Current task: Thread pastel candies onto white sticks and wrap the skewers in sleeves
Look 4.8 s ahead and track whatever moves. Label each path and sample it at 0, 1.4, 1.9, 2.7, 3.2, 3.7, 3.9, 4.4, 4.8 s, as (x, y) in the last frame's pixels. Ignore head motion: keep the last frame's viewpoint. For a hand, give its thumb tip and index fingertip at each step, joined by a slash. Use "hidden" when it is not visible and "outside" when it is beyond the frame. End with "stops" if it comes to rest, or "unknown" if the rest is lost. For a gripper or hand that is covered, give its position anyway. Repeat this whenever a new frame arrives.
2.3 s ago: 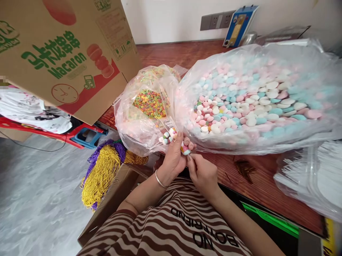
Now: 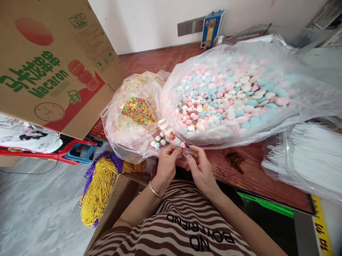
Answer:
pastel candy skewer: (172, 137) (171, 146) (173, 133) (202, 147) (202, 152) (203, 145) (207, 145) (205, 144) (197, 140)
clear printed candy sleeve: (170, 135) (169, 144) (172, 130) (203, 146) (203, 150) (206, 144) (210, 144) (208, 142) (199, 137)
gold twist tie: hidden hidden hidden (211, 159) (202, 161) (191, 153) (190, 146) (193, 151) (192, 153)
left hand: (184, 148)/(182, 149) (186, 160)/(186, 159) (184, 146)/(180, 145) (205, 160)/(203, 158) (203, 162)/(200, 163) (193, 152)/(195, 155) (191, 153)/(198, 155) (191, 153)/(195, 151) (195, 153)/(192, 153)
right hand: (185, 155)/(185, 150) (188, 157)/(182, 159) (221, 162)/(218, 163) (216, 161)/(213, 165) (207, 162)/(203, 165) (200, 162)/(198, 167) (195, 155)/(195, 163) (196, 155)/(195, 161) (194, 152)/(195, 151)

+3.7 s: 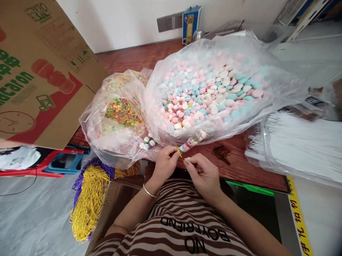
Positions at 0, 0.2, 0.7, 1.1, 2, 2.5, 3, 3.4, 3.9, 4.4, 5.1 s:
pastel candy skewer: (191, 143) (195, 143) (193, 142) (185, 138) (184, 148) (174, 156) (167, 152) (162, 190) hidden hidden hidden
clear printed candy sleeve: (193, 142) (197, 142) (196, 140) (186, 136) (180, 149) (171, 156) (168, 150) (160, 189) hidden hidden hidden
gold twist tie: (180, 153) (179, 146) (182, 150) (180, 152) (199, 148) hidden hidden hidden hidden hidden hidden
left hand: (182, 151)/(184, 154) (180, 152)/(187, 154) (180, 152)/(184, 150) (183, 152)/(181, 152) (167, 158)/(174, 157) (149, 151)/(184, 176) (142, 152)/(177, 160) (172, 202)/(175, 175) unknown
right hand: (189, 161)/(187, 166) (184, 154)/(185, 162) (184, 153)/(184, 159) (183, 152)/(184, 150) (197, 151)/(198, 155) (180, 162)/(182, 169) (170, 167)/(173, 174) (148, 172)/(146, 173) (177, 175)/(175, 177) (307, 85)/(307, 87) (315, 76)/(328, 77)

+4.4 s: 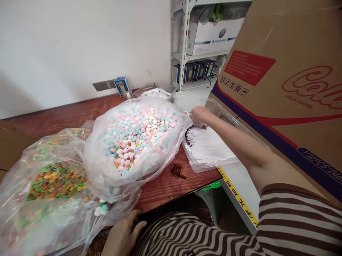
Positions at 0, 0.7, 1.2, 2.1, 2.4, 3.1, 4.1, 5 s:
clear printed candy sleeve: hidden (194, 110) (159, 179) (118, 214) (115, 215) (118, 212) (121, 209) (115, 214)
left hand: (142, 221)/(143, 218) (153, 220)/(157, 208) (143, 195)/(158, 175) (119, 207)/(119, 208) (114, 208)/(114, 210) (114, 209)/(115, 209) (120, 207)/(121, 209) (114, 207)/(116, 209)
right hand: (191, 115)/(193, 116) (191, 111)/(194, 112) (154, 186)/(159, 181) (124, 203)/(133, 210) (123, 205)/(134, 209) (121, 221)/(117, 218) (131, 208)/(123, 208) (127, 210)/(126, 213)

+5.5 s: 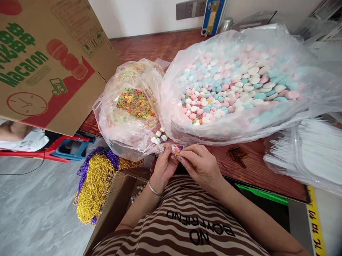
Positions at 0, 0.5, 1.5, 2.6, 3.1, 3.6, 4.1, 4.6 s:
clear printed candy sleeve: (172, 149) (167, 150) (119, 154) (135, 144) (137, 143) (135, 145) (137, 145) (141, 143)
left hand: (171, 143)/(170, 146) (168, 142)/(168, 146) (122, 146)/(120, 155) (130, 138)/(131, 146) (131, 139)/(133, 144) (129, 140)/(132, 146) (131, 140)/(133, 146) (136, 136)/(139, 143)
right hand: (182, 156)/(179, 156) (175, 161)/(170, 151) (145, 143)/(146, 145) (165, 147)/(162, 147) unknown

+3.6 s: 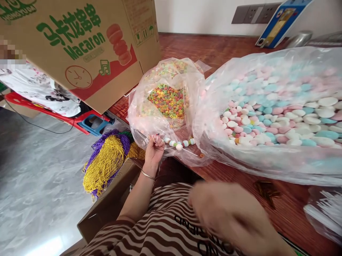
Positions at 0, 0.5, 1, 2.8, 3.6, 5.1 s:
clear printed candy sleeve: (157, 140) (158, 141) (163, 140) hidden (191, 155) (187, 150)
pastel candy skewer: (174, 144) (176, 145) (186, 148) (202, 159) (229, 150) (222, 167)
left hand: (152, 134)/(153, 140) (154, 134)/(154, 141) (161, 132)/(161, 140) unknown

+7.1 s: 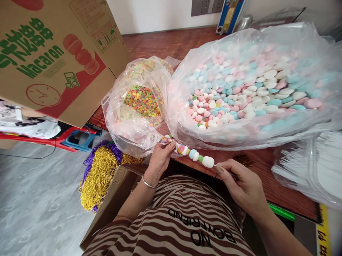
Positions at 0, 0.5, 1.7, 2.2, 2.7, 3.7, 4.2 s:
clear printed candy sleeve: (169, 144) (172, 140) (169, 140) (172, 140) (176, 141) (172, 144) (174, 144)
pastel candy skewer: (194, 155) (190, 155) (183, 151) (185, 150) (181, 148) (181, 153) (177, 147)
left hand: (176, 142)/(174, 143) (179, 141)/(177, 138) (166, 126)/(169, 123) (176, 126)/(176, 129) (183, 131)/(185, 133) (161, 121)/(171, 127) (168, 124)/(174, 127)
right hand: (218, 167)/(216, 172) (212, 168)/(210, 170) (201, 163)/(197, 169) (200, 165)/(196, 160) (191, 161)/(189, 169) (193, 164)/(191, 174) (190, 162)/(188, 158)

